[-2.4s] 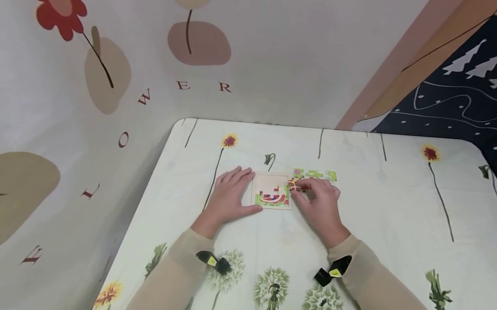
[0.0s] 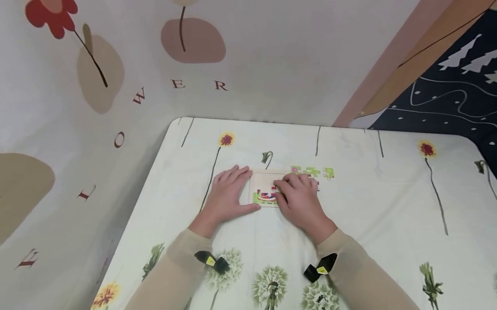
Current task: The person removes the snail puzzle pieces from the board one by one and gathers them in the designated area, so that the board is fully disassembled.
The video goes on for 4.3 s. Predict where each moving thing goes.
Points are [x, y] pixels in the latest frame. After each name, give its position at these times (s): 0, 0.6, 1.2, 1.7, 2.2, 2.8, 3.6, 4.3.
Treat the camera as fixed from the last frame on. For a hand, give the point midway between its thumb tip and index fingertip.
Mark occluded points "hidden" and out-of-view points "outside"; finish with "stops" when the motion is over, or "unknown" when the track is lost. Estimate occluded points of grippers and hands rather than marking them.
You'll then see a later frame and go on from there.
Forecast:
green-edged puzzle piece with red tab: [276, 188] [278, 188] [279, 189] [279, 189] [279, 189] [287, 189] [305, 185] [329, 187]
right hand: [269, 189] [268, 189] [268, 190] [267, 189] [268, 190] [279, 191] [292, 190] [322, 191]

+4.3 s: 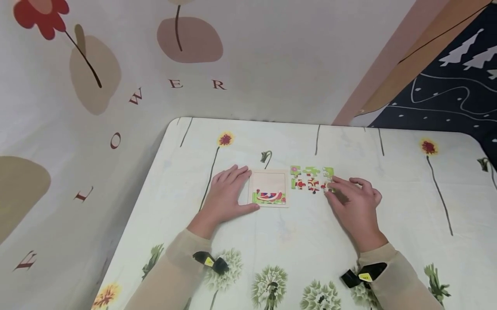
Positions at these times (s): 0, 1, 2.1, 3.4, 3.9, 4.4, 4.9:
right hand: [322, 190] [323, 188] [258, 197] [252, 195] [250, 196] stops

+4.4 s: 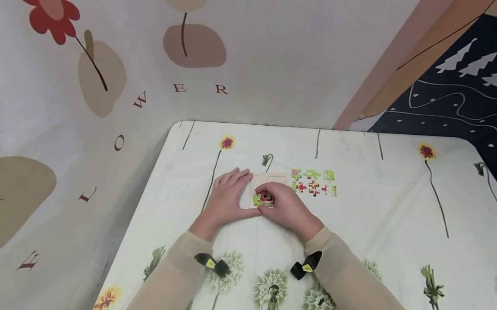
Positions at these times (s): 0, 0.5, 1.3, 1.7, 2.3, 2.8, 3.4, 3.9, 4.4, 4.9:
green corner puzzle piece: [259, 200] [260, 199] [292, 202] [300, 203] stops
right hand: [250, 200] [253, 201] [285, 207] [294, 207] [294, 208] [295, 201] [282, 195] [266, 197] stops

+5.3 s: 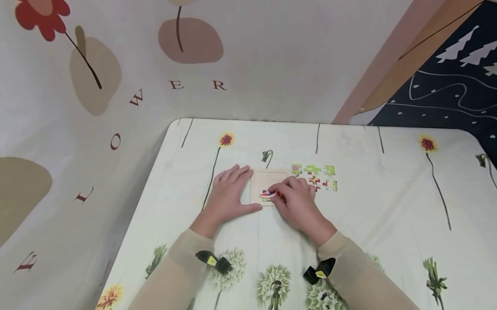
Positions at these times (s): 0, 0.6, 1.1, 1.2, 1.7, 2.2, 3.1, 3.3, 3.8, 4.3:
puzzle piece with red, white and purple stripes: [268, 195] [267, 197] [272, 196] [279, 195] [310, 195] [316, 198] hidden hidden hidden hidden
right hand: [264, 196] [262, 198] [267, 199] [273, 198] [306, 198] [313, 201] [288, 202] [283, 202] [274, 195] [275, 193]

